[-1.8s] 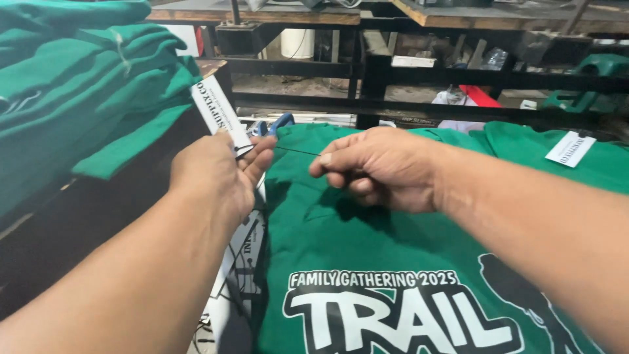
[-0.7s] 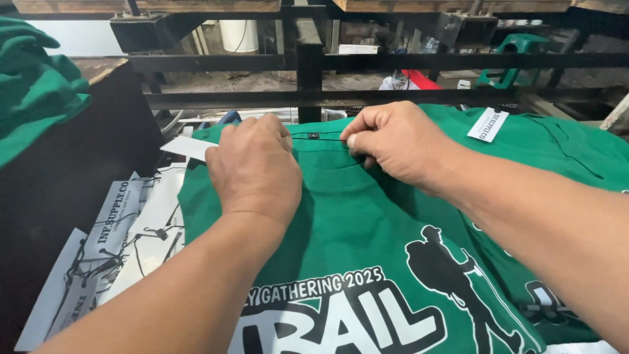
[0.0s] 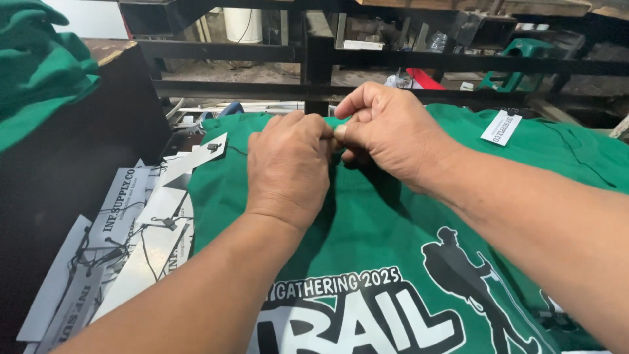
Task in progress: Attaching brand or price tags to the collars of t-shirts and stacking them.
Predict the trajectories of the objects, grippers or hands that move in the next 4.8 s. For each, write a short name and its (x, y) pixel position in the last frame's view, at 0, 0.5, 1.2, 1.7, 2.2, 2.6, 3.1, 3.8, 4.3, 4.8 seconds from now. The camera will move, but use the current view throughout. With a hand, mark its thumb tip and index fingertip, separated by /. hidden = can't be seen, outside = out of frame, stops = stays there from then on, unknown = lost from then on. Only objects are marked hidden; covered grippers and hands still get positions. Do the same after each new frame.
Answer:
left hand: (333, 139)/(326, 143) (313, 132)/(319, 142) (304, 132)/(309, 133) (304, 132)/(301, 134) (312, 136)/(317, 138) (313, 130)/(319, 138) (311, 129)/(321, 134) (317, 130)/(318, 135) (309, 128)/(318, 128) (315, 128)/(316, 140)
right hand: (338, 136)/(336, 119) (330, 132)/(329, 118) (345, 145)/(329, 137) (341, 146)/(321, 135) (342, 149)/(322, 125) (344, 147)/(322, 131) (343, 150)/(321, 134) (342, 148)/(320, 133) (346, 148)/(346, 117) (343, 141)/(346, 129)

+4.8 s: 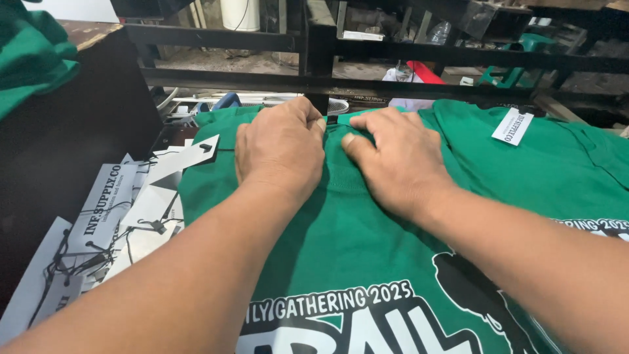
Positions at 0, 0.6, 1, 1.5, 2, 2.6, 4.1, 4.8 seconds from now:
left hand: (318, 125)/(319, 137) (304, 117)/(313, 123) (303, 116)/(312, 123) (304, 113)/(311, 119) (299, 116)/(312, 122) (308, 117)/(318, 123) (301, 119)/(310, 124) (308, 120)/(313, 127)
right hand: (349, 139)/(351, 126) (346, 129)/(343, 126) stops

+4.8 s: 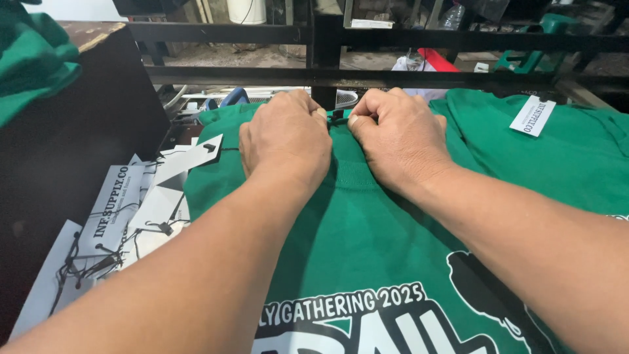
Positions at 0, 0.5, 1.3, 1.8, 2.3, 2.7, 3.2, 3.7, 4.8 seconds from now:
left hand: (314, 115)/(320, 121) (308, 111)/(314, 116) (318, 117)/(326, 123) (306, 110)/(312, 112) (311, 111)/(317, 114) (306, 110)/(315, 115) (310, 110)/(319, 118) (307, 109)/(320, 114) (302, 107)/(315, 119)
right hand: (354, 121)/(355, 128) (354, 120)/(355, 129) (354, 122)/(353, 130) (353, 120)/(355, 130) (354, 121)/(354, 130) (351, 117)/(343, 121) (350, 112)/(350, 121) stops

